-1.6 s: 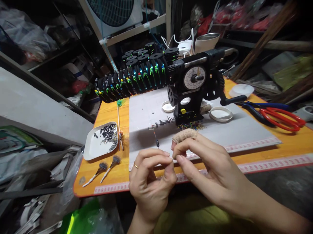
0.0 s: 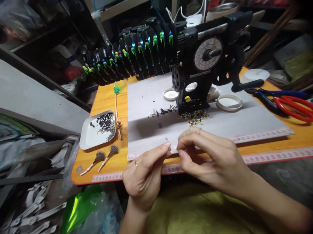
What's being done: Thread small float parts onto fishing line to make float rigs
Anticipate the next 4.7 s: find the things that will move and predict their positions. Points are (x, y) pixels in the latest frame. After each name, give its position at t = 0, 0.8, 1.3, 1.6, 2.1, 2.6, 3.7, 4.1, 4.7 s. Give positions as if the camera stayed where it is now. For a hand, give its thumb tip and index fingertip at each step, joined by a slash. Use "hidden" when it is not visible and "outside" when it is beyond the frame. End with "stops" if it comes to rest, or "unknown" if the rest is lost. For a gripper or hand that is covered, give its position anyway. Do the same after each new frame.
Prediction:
thin clear fishing line: (174, 148) (175, 146) (176, 145) (178, 145) (180, 144) stops
left hand: (163, 155)/(167, 148) (163, 148)/(167, 149) (165, 148)/(169, 150) (165, 148)/(168, 149) (164, 146)/(168, 148) stops
right hand: (183, 148)/(182, 154) (183, 146)/(183, 148) (184, 147)/(185, 148) (187, 145)/(188, 147) (191, 144)/(192, 146) (192, 143)/(194, 146) (193, 145)/(193, 145) (193, 143)/(193, 144) (194, 143)/(195, 144)

